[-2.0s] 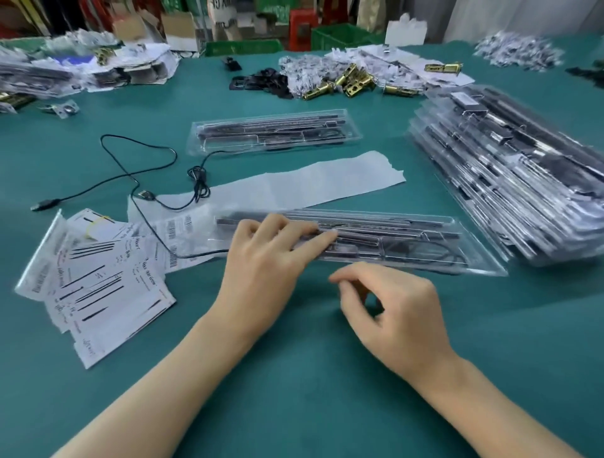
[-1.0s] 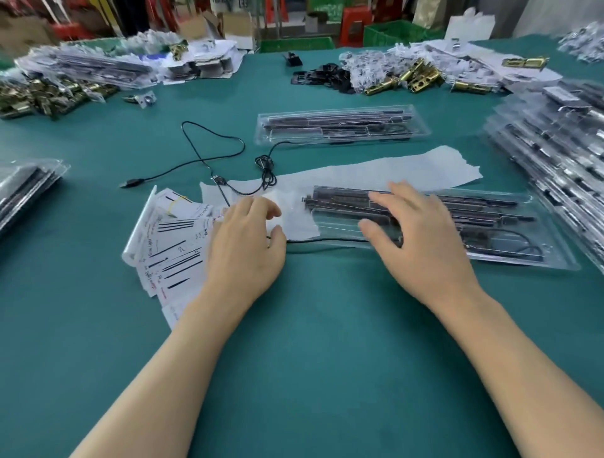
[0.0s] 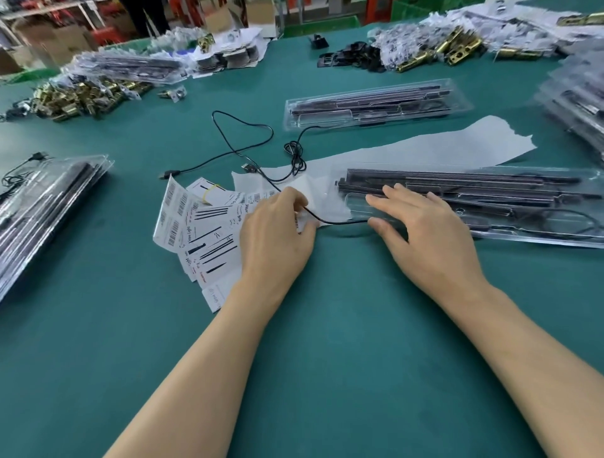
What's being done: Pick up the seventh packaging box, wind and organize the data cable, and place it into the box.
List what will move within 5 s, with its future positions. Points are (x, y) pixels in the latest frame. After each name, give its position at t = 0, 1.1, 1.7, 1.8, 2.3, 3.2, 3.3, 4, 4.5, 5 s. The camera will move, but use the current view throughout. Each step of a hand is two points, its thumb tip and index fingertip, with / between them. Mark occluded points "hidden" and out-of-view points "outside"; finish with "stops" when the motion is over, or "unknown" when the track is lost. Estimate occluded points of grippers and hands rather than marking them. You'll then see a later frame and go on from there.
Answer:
clear plastic tray with black light bars: (474, 204) (475, 206) (477, 206) (476, 205) (479, 204) (486, 202) stops
loose black USB cable: (247, 165) (248, 165) (248, 168) (249, 173) (281, 181) (334, 195) (330, 200) (326, 204) (358, 219) (367, 226)
left hand: (307, 216)/(302, 204) (324, 218)/(319, 202) (325, 222)/(308, 225) (321, 209)/(302, 217) unknown

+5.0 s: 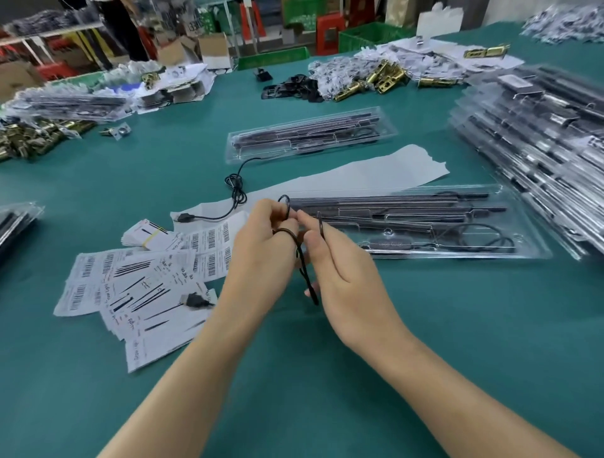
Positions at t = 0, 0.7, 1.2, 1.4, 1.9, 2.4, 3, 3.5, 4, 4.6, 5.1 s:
loose black USB cable: (302, 255) (281, 214) (278, 209) (306, 237) (320, 231) (309, 230) (321, 222) (317, 217) (301, 237) (311, 250) (311, 251)
left hand: (288, 218)/(297, 215) (286, 225)/(292, 182) (271, 211)/(273, 217) (301, 219)/(293, 220) (317, 233)/(309, 228) (269, 219)/(275, 227) (318, 214)/(317, 186) (304, 208)/(315, 202) (286, 202)/(304, 209) (299, 219)/(310, 214) (294, 211)/(313, 217)
right hand: (311, 229)/(289, 209) (320, 221)/(311, 249) (321, 227)/(316, 246) (318, 227)/(310, 244) (326, 221)/(318, 239) (323, 227)/(321, 241) (324, 219)/(314, 238) (326, 225)/(319, 248) (319, 230)/(308, 220) (304, 234)/(290, 245) (311, 227)/(301, 246)

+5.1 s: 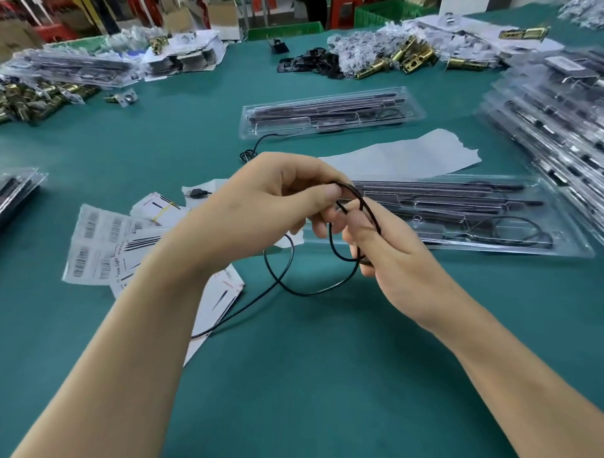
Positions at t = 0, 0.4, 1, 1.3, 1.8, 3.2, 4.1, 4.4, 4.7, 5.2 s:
loose black USB cable: (344, 236) (349, 233) (424, 207) (433, 202) (415, 205) (356, 211) (356, 250) (345, 246) (321, 233) (315, 228)
left hand: (328, 191)/(350, 199) (337, 191)/(355, 202) (310, 262)/(316, 248) (275, 209)/(280, 197) (337, 214)/(296, 247) (349, 208)/(336, 199) (355, 233)/(321, 254) (333, 219)/(304, 239) (302, 205)/(287, 225) (296, 207)/(290, 223)
right hand: (346, 209)/(332, 231) (330, 224)/(329, 248) (444, 168)/(418, 190) (450, 168)/(432, 195) (418, 174)/(398, 202) (347, 215)/(347, 246) (335, 256)/(346, 269) (320, 255)/(309, 244) (419, 178)/(409, 162) (421, 228)/(448, 199)

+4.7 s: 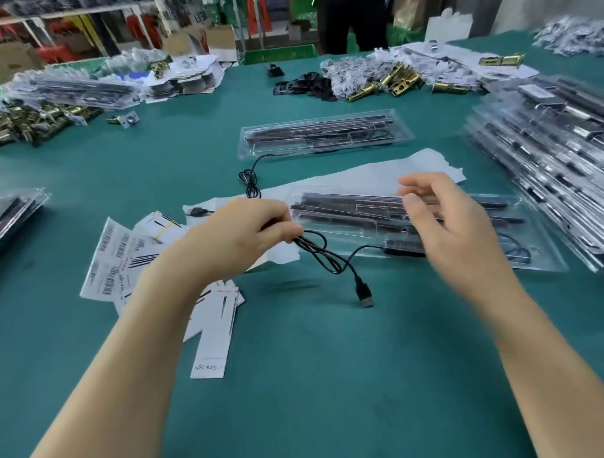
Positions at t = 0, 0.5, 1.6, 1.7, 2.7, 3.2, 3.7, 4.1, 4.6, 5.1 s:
clear plastic tray with black light bars: (420, 228) (433, 240) hidden hidden (168, 142) stops
loose black USB cable: (316, 250) (313, 246) hidden hidden (100, 152) stops
clear plastic tray with black light bars: (323, 134) (323, 134) (323, 134) (323, 134) (326, 131) (297, 51) (413, 78) (397, 223) (399, 227) (397, 232)
bundled black USB cable: (249, 183) (249, 183) (249, 183) (249, 183) (249, 183) (249, 121) (252, 197) (306, 304) (308, 317) (313, 338)
right hand: (406, 199)/(397, 183) (410, 244)/(436, 215) (322, 210)/(325, 207) (347, 219)/(348, 215) (344, 222)/(341, 222) (344, 221)/(341, 223) (495, 132)/(399, 126) (390, 233)/(390, 239) (393, 227)/(367, 264) (334, 250)/(319, 226)

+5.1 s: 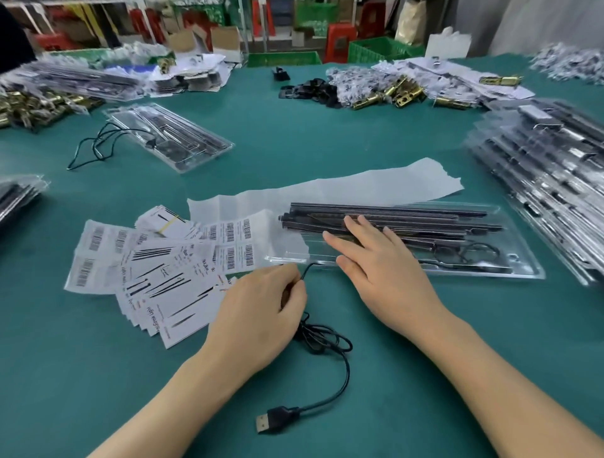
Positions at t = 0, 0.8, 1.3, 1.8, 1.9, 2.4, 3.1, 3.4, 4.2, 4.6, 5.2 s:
bundled black USB cable: (316, 338) (327, 330) (316, 288) (319, 273) (320, 273) (327, 269) (327, 267) (324, 273) (313, 290) (305, 308) (312, 318)
left hand: (298, 279)/(285, 300) (331, 291)/(326, 289) (329, 294)/(314, 251) (333, 278)/(319, 253) (332, 279)/(314, 257) (369, 354)/(322, 328) (333, 272)/(311, 246) (324, 274)/(322, 265) (323, 295)/(311, 291) (321, 274)/(303, 296) (329, 316)/(320, 319)
right hand: (340, 253)/(324, 228) (329, 264)/(331, 265) (329, 265)/(331, 270) (325, 289)/(325, 273) (324, 290)/(321, 273) (326, 277)/(323, 272) (326, 279)/(322, 283) (345, 262)/(343, 292) (314, 298)/(317, 286) (321, 300)/(331, 295) (328, 303)/(320, 299)

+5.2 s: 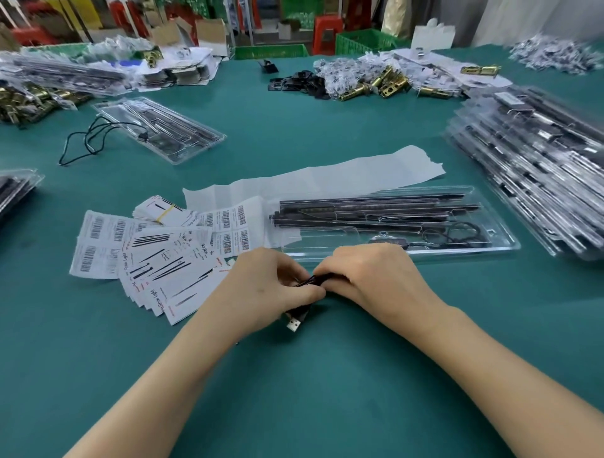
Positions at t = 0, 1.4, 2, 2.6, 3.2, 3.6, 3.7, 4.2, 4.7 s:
bundled black USB cable: (307, 293) (321, 283) (341, 272) (349, 270) (343, 272) (339, 275) (338, 276) (343, 273) (342, 267)
left hand: (322, 289)/(314, 292) (298, 258)/(300, 234) (310, 253)/(298, 259) (312, 247)/(303, 251) (311, 243)/(303, 249) (314, 253)/(306, 256) (318, 260)/(312, 254) (328, 259)/(333, 242) (333, 266)/(331, 245)
right hand: (321, 277)/(313, 276) (322, 269)/(312, 282) (349, 257)/(330, 268) (356, 256)/(341, 268) (350, 258)/(330, 276) (346, 262)/(355, 268) (345, 264)/(354, 268) (344, 263)/(347, 266) (353, 269)/(345, 269)

